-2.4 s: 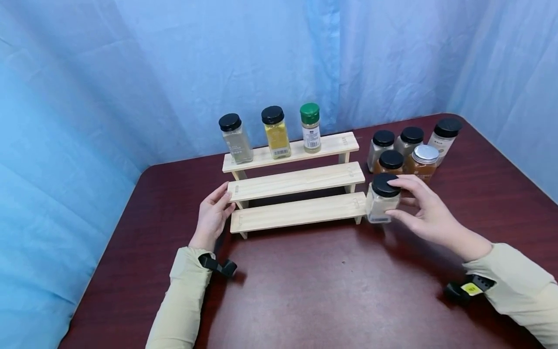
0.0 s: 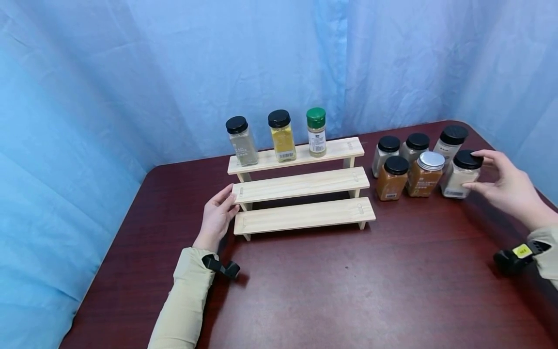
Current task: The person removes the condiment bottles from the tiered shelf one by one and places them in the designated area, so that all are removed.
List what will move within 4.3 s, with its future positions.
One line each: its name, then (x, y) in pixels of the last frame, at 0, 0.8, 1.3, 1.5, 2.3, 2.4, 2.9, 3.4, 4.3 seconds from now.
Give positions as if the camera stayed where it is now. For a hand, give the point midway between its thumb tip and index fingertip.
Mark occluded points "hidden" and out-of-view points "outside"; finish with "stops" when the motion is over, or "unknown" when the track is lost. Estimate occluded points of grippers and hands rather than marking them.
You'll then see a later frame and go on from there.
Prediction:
right hand: (472, 168) (470, 167) (467, 166) (463, 165) (475, 156) (475, 154) (449, 152) (401, 155) (353, 139)

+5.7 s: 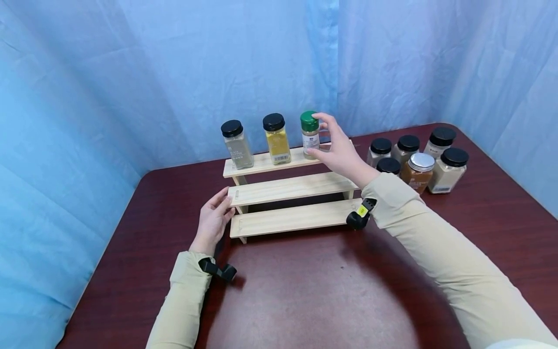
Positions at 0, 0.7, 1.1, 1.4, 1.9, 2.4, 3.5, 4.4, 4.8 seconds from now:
spice bottle with green cap: (310, 135) (310, 135) (312, 136) (315, 135) (322, 142) (332, 152) (387, 183) (399, 202) (396, 206)
right hand: (313, 133) (313, 131) (316, 130) (320, 130) (328, 136) (340, 147) (395, 180) (403, 198) (399, 202)

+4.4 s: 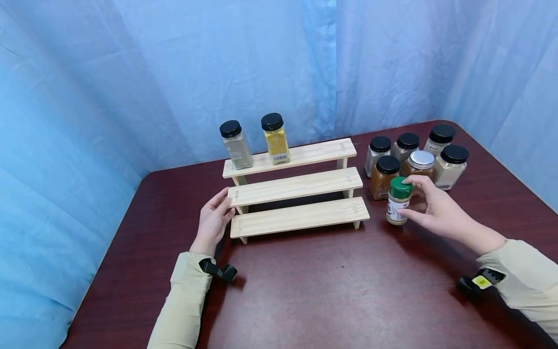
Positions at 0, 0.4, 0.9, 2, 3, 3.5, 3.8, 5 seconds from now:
right hand: (403, 196) (399, 200) (400, 200) (399, 201) (399, 176) (360, 174) (341, 168) (293, 136)

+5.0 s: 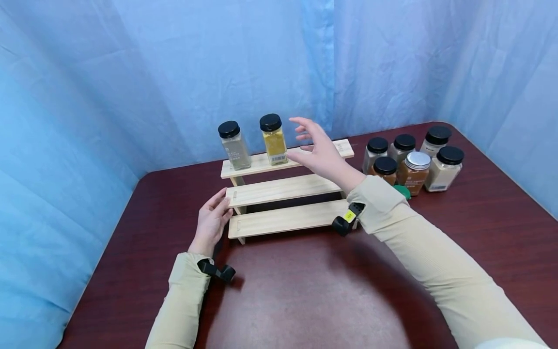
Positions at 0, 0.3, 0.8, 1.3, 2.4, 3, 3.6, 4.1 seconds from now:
yellow powder jar with black lid: (274, 139) (274, 139) (274, 139) (274, 140) (273, 139) (276, 144) (283, 156) (292, 166)
right hand: (292, 136) (284, 134) (280, 136) (278, 137) (275, 136) (278, 140) (288, 154) (299, 165)

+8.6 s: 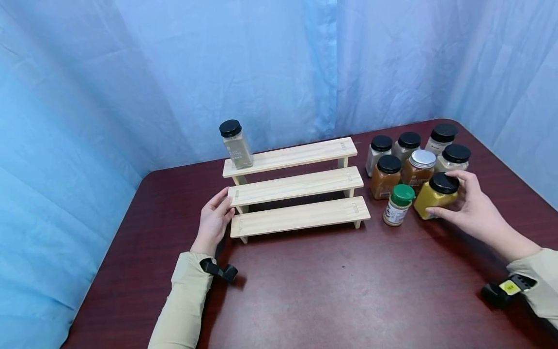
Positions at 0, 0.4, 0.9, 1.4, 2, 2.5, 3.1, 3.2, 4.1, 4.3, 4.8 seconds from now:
right hand: (441, 190) (444, 186) (457, 172) (443, 174) (400, 193) (357, 188) (311, 170) (303, 166) (244, 142) (242, 145) (240, 144)

